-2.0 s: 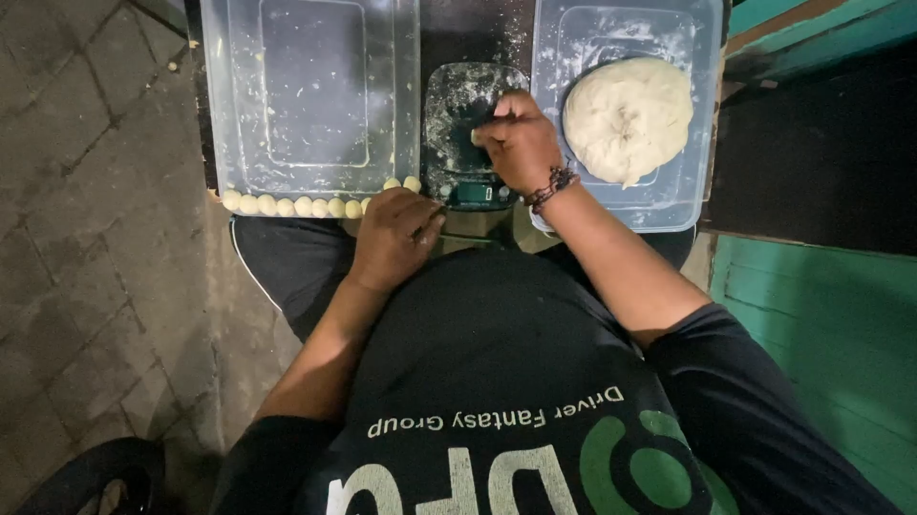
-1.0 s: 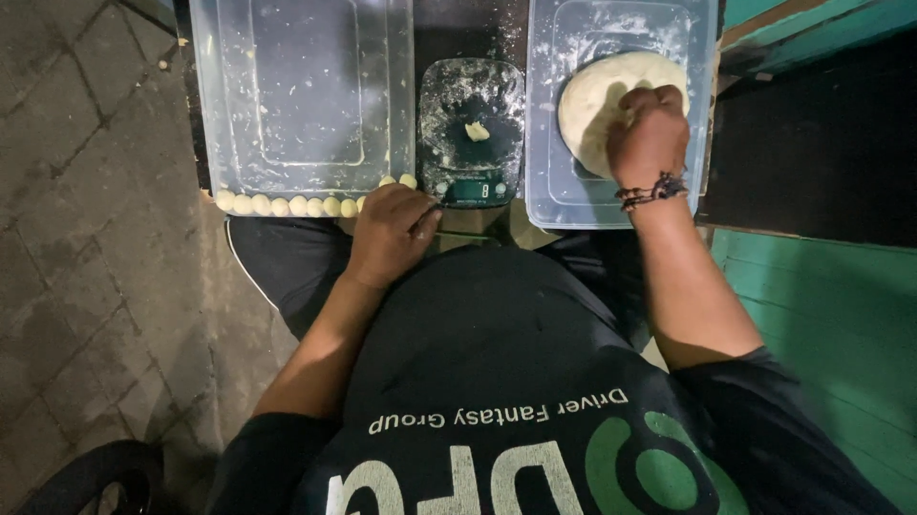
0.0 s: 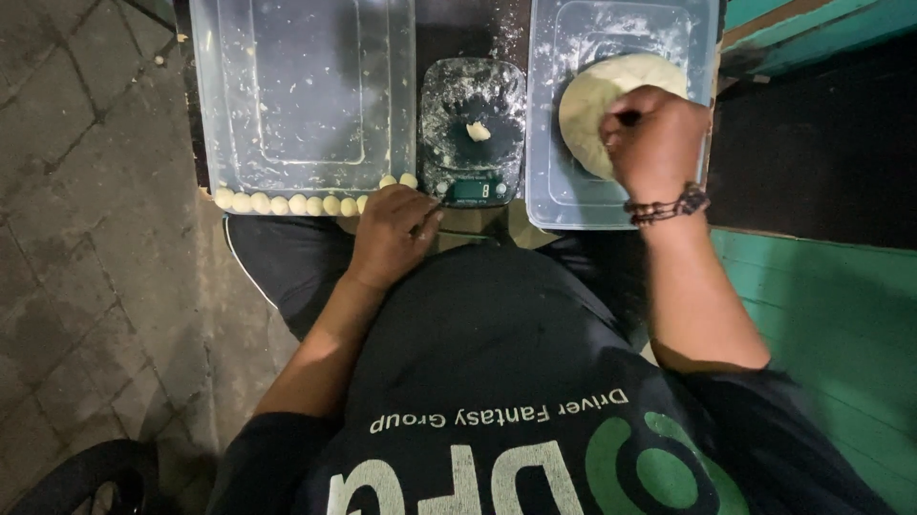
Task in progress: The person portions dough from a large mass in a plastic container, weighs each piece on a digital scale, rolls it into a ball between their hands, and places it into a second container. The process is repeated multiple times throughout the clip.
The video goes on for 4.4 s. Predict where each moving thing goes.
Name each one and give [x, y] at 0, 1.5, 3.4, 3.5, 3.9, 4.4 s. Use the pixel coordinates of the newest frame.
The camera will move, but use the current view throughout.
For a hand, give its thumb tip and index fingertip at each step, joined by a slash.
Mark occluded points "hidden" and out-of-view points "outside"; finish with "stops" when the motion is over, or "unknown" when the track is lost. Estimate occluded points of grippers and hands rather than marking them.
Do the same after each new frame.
left hand: [443, 209]/[438, 206] [428, 124]/[446, 138] [576, 212]/[551, 91] [603, 226]/[593, 130] [602, 271]/[599, 125] [588, 278]/[620, 147]
right hand: [607, 128]/[611, 113] [528, 132]/[511, 107] [537, 181]/[498, 160] [610, 98]/[519, 78] [612, 100]/[514, 69] [582, 191]/[517, 88]

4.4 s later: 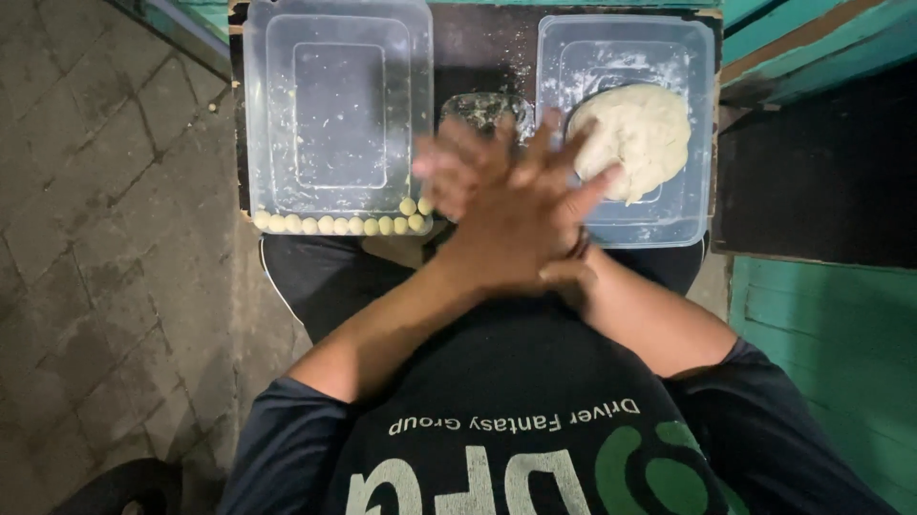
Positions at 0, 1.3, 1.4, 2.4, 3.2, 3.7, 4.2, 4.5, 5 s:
left hand: [582, 276]/[610, 158] [587, 235]/[591, 111] [564, 216]/[549, 95] [579, 247]/[592, 124] [575, 242]/[584, 123] [556, 214]/[542, 99] [560, 201]/[536, 105] [568, 214]/[551, 99] [544, 182]/[515, 89]
right hand: [573, 196]/[515, 109] [583, 201]/[555, 119] [564, 139]/[497, 133] [558, 169]/[483, 120] [586, 187]/[514, 124] [547, 177]/[519, 162] [559, 121]/[475, 131] [548, 132]/[484, 123] [510, 177]/[490, 161]

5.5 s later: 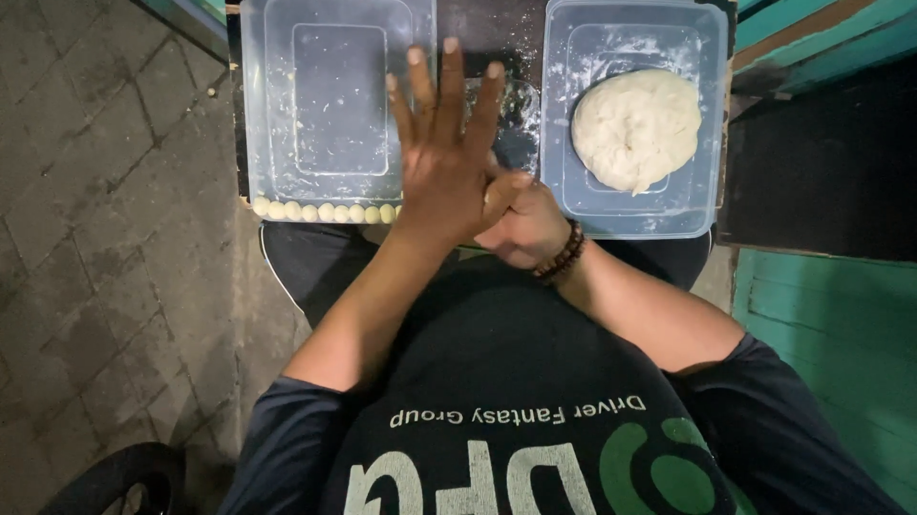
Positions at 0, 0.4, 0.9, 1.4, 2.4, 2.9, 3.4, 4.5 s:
small dough piece: hidden [490, 164] [403, 166] [399, 177] [392, 197] stops
left hand: [529, 182]/[494, 73] [492, 175]/[484, 142] [405, 180]/[407, 159] [398, 201]/[397, 202] [514, 338]/[565, 302] [737, 467]/[761, 412] [507, 223]/[525, 221] [440, 268]/[447, 266]
right hand: [460, 225]/[448, 153] [512, 131]/[474, 154] [539, 116]/[489, 113] [599, 112]/[553, 117] [642, 136]/[646, 127] [642, 135]/[649, 126] [614, 153]/[626, 129] [630, 131]/[632, 129]

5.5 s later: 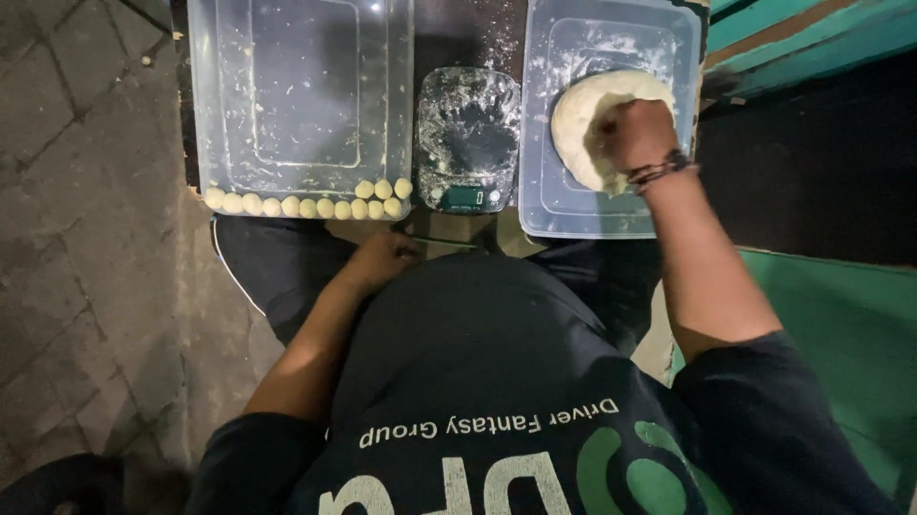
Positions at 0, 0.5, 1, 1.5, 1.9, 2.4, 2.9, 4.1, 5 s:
small dough piece: hidden hidden hidden [539, 118] [477, 147] [483, 144] [483, 143] [474, 142] hidden
left hand: [415, 256]/[422, 248] [414, 253]/[421, 245] [417, 259]/[423, 258] [416, 258]/[422, 253] [412, 253]/[417, 242] [416, 254]/[421, 246] [416, 256]/[423, 250] [420, 176]/[428, 172] [580, 226]/[587, 117]
right hand: [606, 128]/[604, 122] [598, 142]/[611, 126] [621, 121]/[622, 117] [528, 123]/[531, 111] [479, 155]/[470, 138] [500, 145]/[484, 126] [537, 133]/[523, 136] [471, 155]/[469, 134] [529, 170]/[499, 137]

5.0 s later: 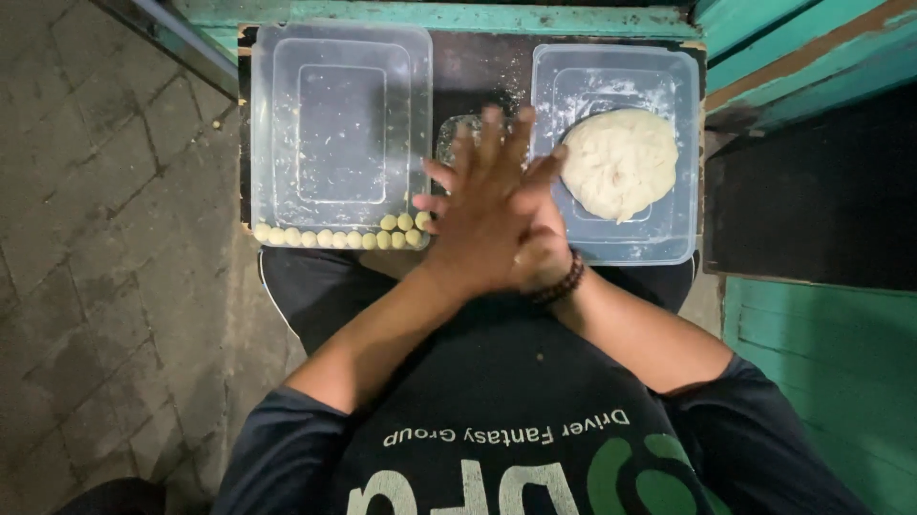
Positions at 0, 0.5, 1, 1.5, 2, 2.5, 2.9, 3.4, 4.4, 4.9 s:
left hand: [567, 240]/[564, 145] [570, 234]/[530, 122] [593, 265]/[575, 147] [598, 295]/[610, 174] [570, 258]/[587, 144] [557, 226]/[526, 112] [563, 231]/[536, 133] [562, 238]/[576, 153] [562, 249]/[560, 137] [553, 228]/[526, 114]
right hand: [526, 196]/[501, 169] [540, 199]/[500, 161] [607, 155]/[521, 158] [592, 149]/[492, 102] [610, 134]/[511, 124] [512, 166]/[477, 152] [555, 149]/[489, 153] [587, 133]/[484, 109] [577, 142]/[483, 124] [578, 134]/[507, 124]

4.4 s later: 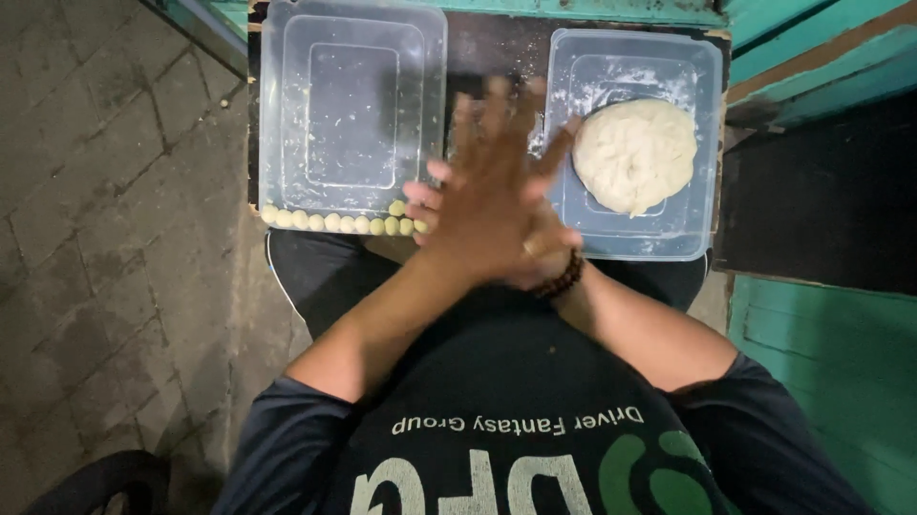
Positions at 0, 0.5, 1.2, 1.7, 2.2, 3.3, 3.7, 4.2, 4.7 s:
small dough piece: hidden hidden hidden hidden hidden hidden hidden [498, 185] [462, 174]
left hand: [577, 241]/[580, 125] [570, 220]/[547, 99] [585, 247]/[597, 126] [569, 224]/[550, 106] [583, 237]/[567, 124] [579, 236]/[589, 123] [579, 231]/[571, 113] [492, 188]/[473, 85] [470, 183]/[467, 168]
right hand: [596, 131]/[499, 109] [597, 122]/[525, 109] [578, 230]/[531, 114] [601, 131]/[507, 150] [602, 129]/[521, 151] [559, 177]/[460, 127] [583, 241]/[579, 131] [504, 164]/[497, 166] [512, 146]/[469, 132]

